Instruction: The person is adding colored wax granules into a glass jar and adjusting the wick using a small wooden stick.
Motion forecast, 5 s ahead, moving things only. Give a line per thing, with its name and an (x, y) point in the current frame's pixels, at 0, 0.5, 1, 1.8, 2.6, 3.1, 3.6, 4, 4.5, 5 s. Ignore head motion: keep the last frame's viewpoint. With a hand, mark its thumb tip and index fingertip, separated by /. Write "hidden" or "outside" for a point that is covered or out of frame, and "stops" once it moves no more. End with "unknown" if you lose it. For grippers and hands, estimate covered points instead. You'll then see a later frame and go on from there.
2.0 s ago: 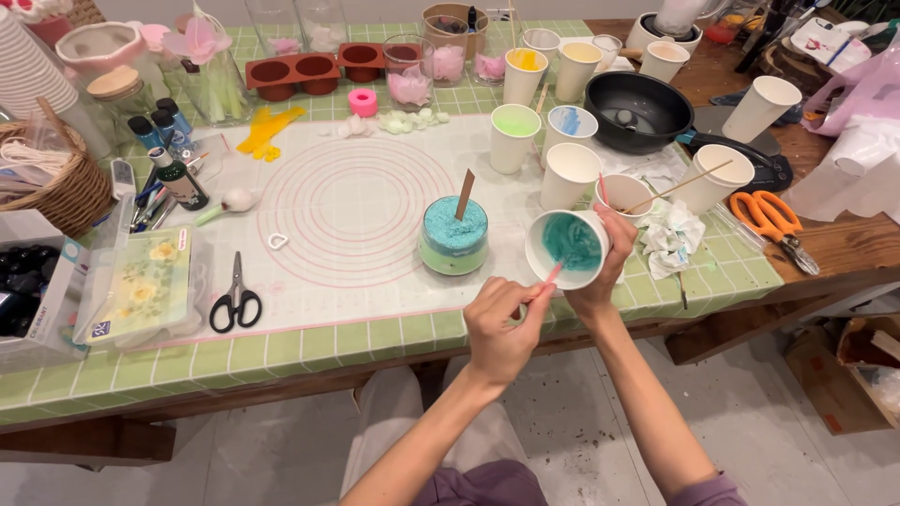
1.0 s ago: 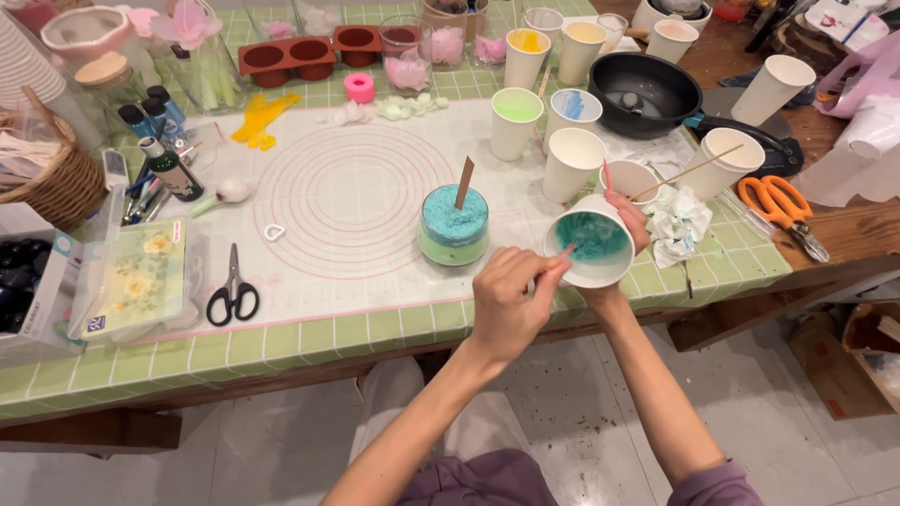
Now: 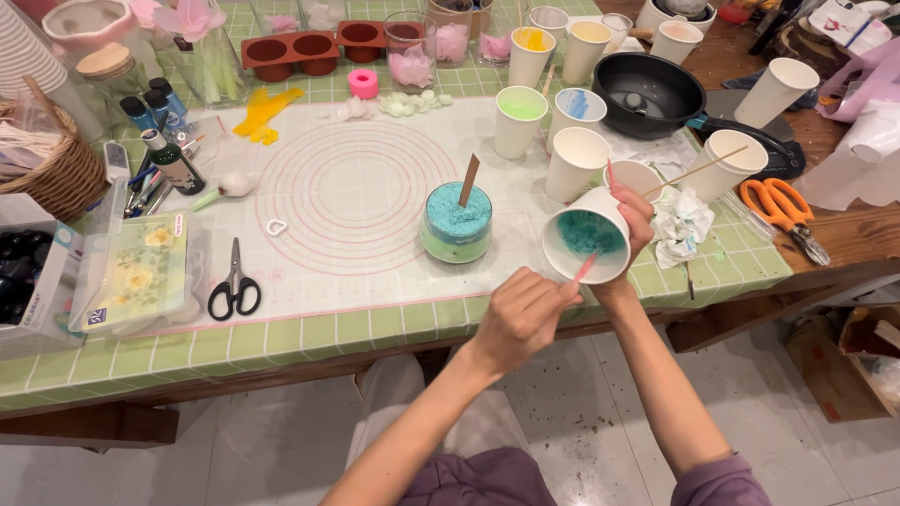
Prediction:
white paper cup of teal wax granules: (588, 238) (583, 235) (571, 232) (546, 216) (532, 211) (522, 205) (514, 197) (514, 191) (503, 188) (505, 186)
small pink stirring stick: (582, 271) (565, 265) (562, 250) (518, 239) (519, 247) (482, 233) (477, 230) (489, 223) (457, 224) (460, 222)
left hand: (574, 297)/(574, 288) (529, 296)/(554, 277) (541, 278)/(557, 263) (505, 252)/(507, 247) (503, 267)/(509, 258) (460, 253)/(467, 244) (458, 252)/(463, 240) (473, 242)/(482, 231) (441, 247)/(444, 236) (445, 247)/(450, 235)
right hand: (563, 220)/(621, 210) (563, 221)/(616, 206) (556, 222)/(601, 203) (540, 211)/(570, 188) (539, 197)/(556, 177) (525, 199)/(542, 170) (534, 199)/(533, 163) (533, 201)/(533, 158) (520, 199)/(512, 154) (523, 195)/(509, 154)

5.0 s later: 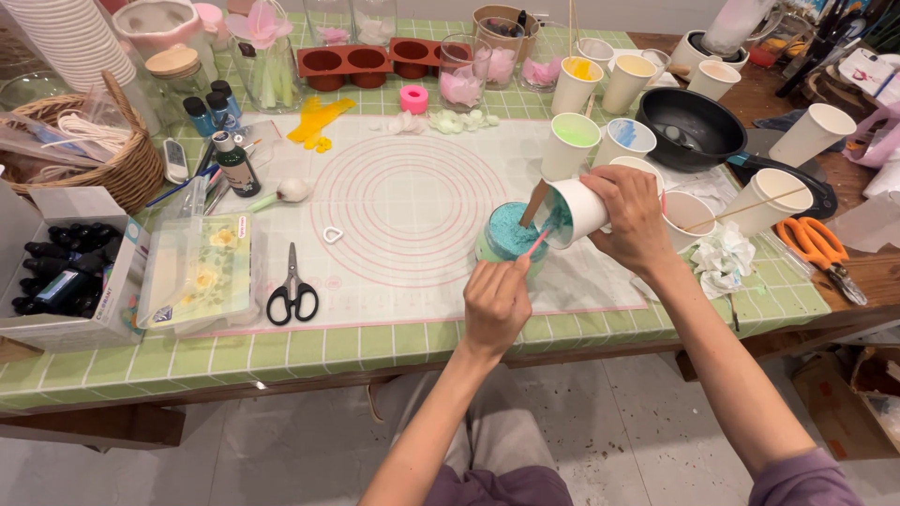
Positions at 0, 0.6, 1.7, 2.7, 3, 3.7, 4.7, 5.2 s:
white paper cup of teal wax granules: (577, 211) (574, 206) (612, 238) (621, 238) stops
small pink stirring stick: (536, 243) (544, 241) (512, 260) (520, 229) (525, 228) (524, 232) (553, 240) (550, 238)
left hand: (517, 267)/(526, 255) (525, 264)/(533, 252) (497, 272)/(500, 267) (487, 245)/(489, 242) (494, 240)/(496, 239) (507, 234)/(507, 230) (557, 248)/(550, 257) (553, 247)/(546, 263)
right hand: (587, 220)/(586, 180) (587, 217)/(585, 176) (574, 265)/(613, 224) (519, 287)/(573, 227) (509, 285)/(556, 223) (510, 280)/(553, 224) (516, 276)/(553, 224) (516, 275)/(552, 223)

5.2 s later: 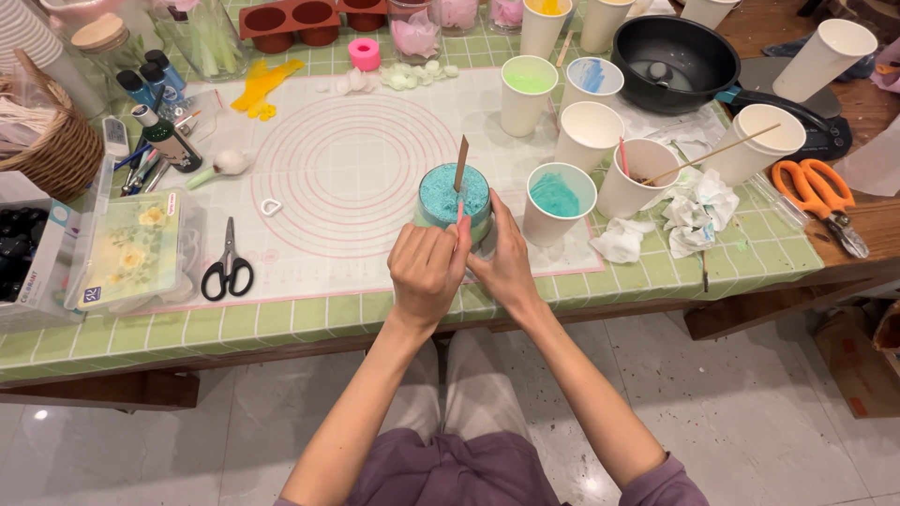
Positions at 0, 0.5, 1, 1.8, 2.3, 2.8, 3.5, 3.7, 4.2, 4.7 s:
small pink stirring stick: (460, 211) (462, 215) (461, 216) (442, 218) (444, 225) (446, 225) (427, 212) (426, 213) (429, 218) (425, 222)
left hand: (465, 220)/(456, 239) (467, 223)/(460, 243) (464, 226)/(457, 250) (418, 224)/(415, 236) (422, 229)/(420, 240) (424, 230)/(419, 240) (395, 213)/(397, 228) (393, 211)/(395, 224) (403, 215)/(405, 226) (398, 219)/(400, 233)
right hand: (458, 248)/(494, 189) (460, 242)/(491, 192) (461, 232)/(490, 198) (442, 253)/(490, 196) (440, 254)/(490, 195) (441, 253)/(491, 196) (437, 259)/(498, 197) (418, 245)/(501, 189) (425, 235)/(493, 182) (426, 237)/(493, 182)

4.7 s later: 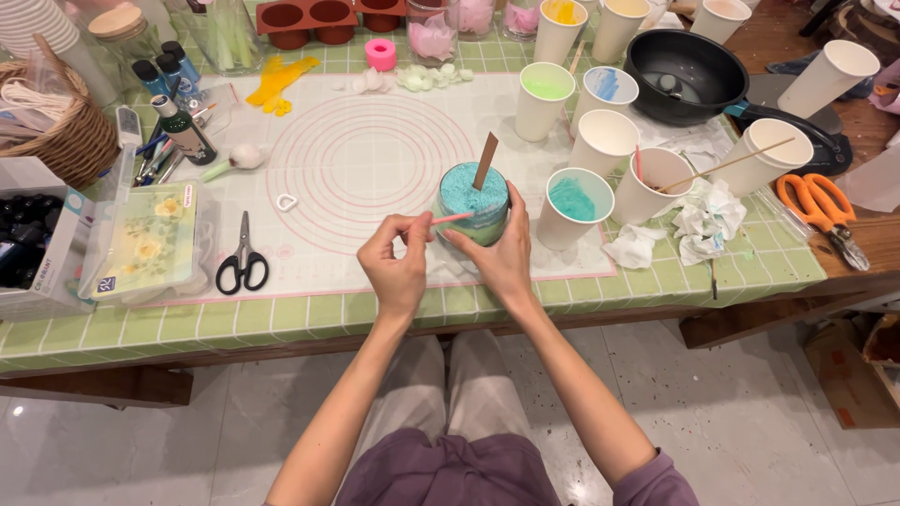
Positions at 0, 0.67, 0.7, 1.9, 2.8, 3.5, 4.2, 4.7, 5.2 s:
small pink stirring stick: (451, 218) (437, 200) (437, 201) (432, 179) (439, 190) (465, 215) (470, 226) (458, 218) (462, 223)
left hand: (425, 214)/(426, 228) (406, 194)/(409, 208) (407, 195)/(410, 209) (401, 156)/(401, 168) (406, 172)/(407, 188) (438, 214)/(433, 235) (452, 227)/(445, 248) (434, 224)/(431, 244) (444, 224)/(439, 243)
right hand: (447, 234)/(514, 182) (449, 241)/(508, 178) (448, 241)/(509, 179) (462, 247)/(486, 170) (461, 251)/(488, 172) (462, 251)/(490, 174) (460, 248)/(493, 168) (460, 247)/(505, 174) (450, 249)/(512, 180)

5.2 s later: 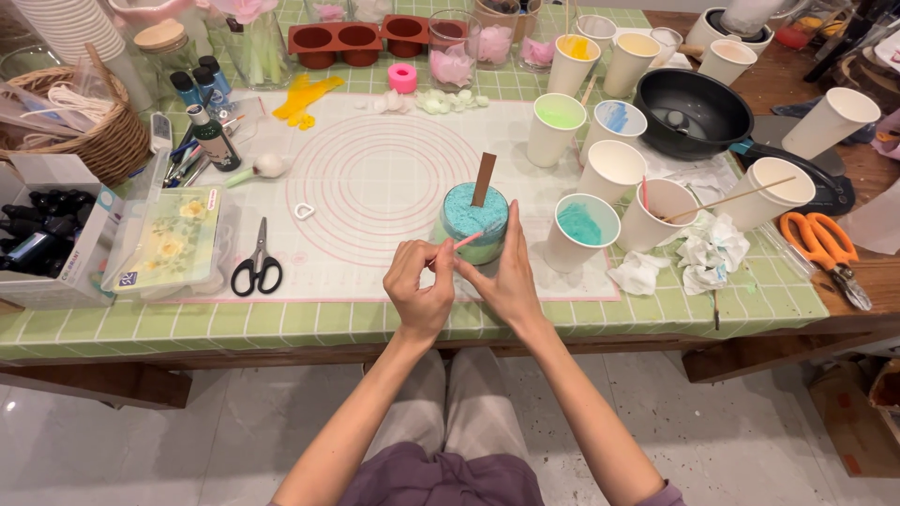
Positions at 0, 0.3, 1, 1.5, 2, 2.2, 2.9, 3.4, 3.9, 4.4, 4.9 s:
small pink stirring stick: (467, 240) (455, 233) (444, 218) (448, 225) (454, 235) (458, 237) (448, 236) (418, 201) (424, 208) (420, 206) (408, 225)
left hand: (449, 241)/(444, 258) (430, 231)/(429, 247) (412, 211)/(414, 229) (417, 221)/(418, 239) (430, 236)/(426, 253) (434, 240)/(431, 256) (417, 239)/(419, 252) (387, 200)/(387, 221) (399, 204)/(399, 226) (393, 200)/(393, 224) (370, 229)/(378, 249)
right hand: (453, 266)/(517, 201) (438, 254)/(514, 202) (448, 247)/(496, 190) (454, 259)/(490, 191) (454, 259)/(508, 197) (452, 269)/(514, 204) (432, 254)/(509, 205) (459, 266)/(495, 202) stops

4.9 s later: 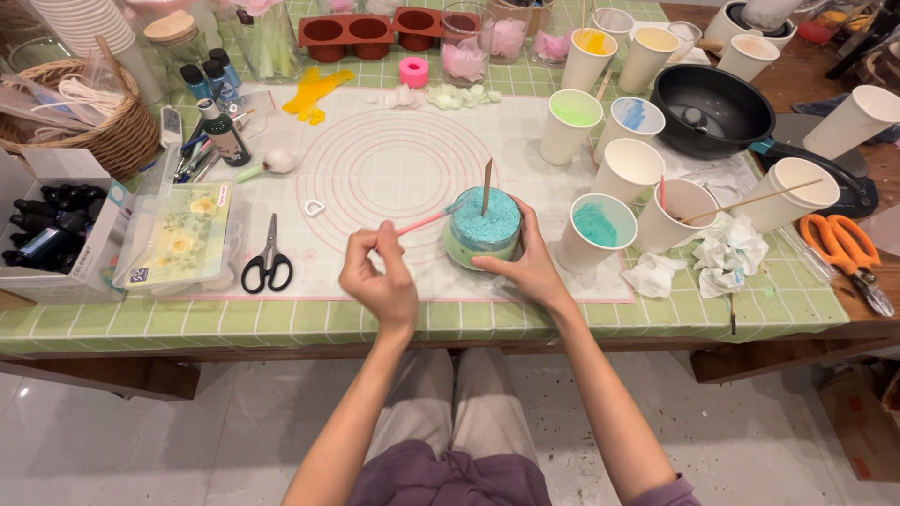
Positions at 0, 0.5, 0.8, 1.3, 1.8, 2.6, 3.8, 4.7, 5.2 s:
white paper cup of teal wax granules: (598, 232) (598, 232) (598, 232) (598, 232) (598, 232) (598, 232) (598, 232) (616, 268) (623, 268)
small pink stirring stick: (423, 222) (462, 233) (468, 232) (473, 239) (473, 243) (453, 225) (479, 212) (588, 274) (586, 271)
left hand: (385, 226)/(393, 246) (430, 231)/(428, 252) (441, 230)/(437, 249) (451, 238)/(446, 255) (452, 241)/(447, 259) (421, 227)/(420, 244) (444, 205)/(442, 227) (587, 296)/(570, 300) (578, 291)/(566, 298)
right hand: (472, 265)/(504, 196) (467, 262)/(506, 200) (467, 262)/(506, 199) (467, 261)/(506, 199) (466, 262)/(505, 199) (450, 265)/(519, 216) (623, 270)/(627, 256) (585, 275)/(645, 236) (595, 267)/(656, 243)

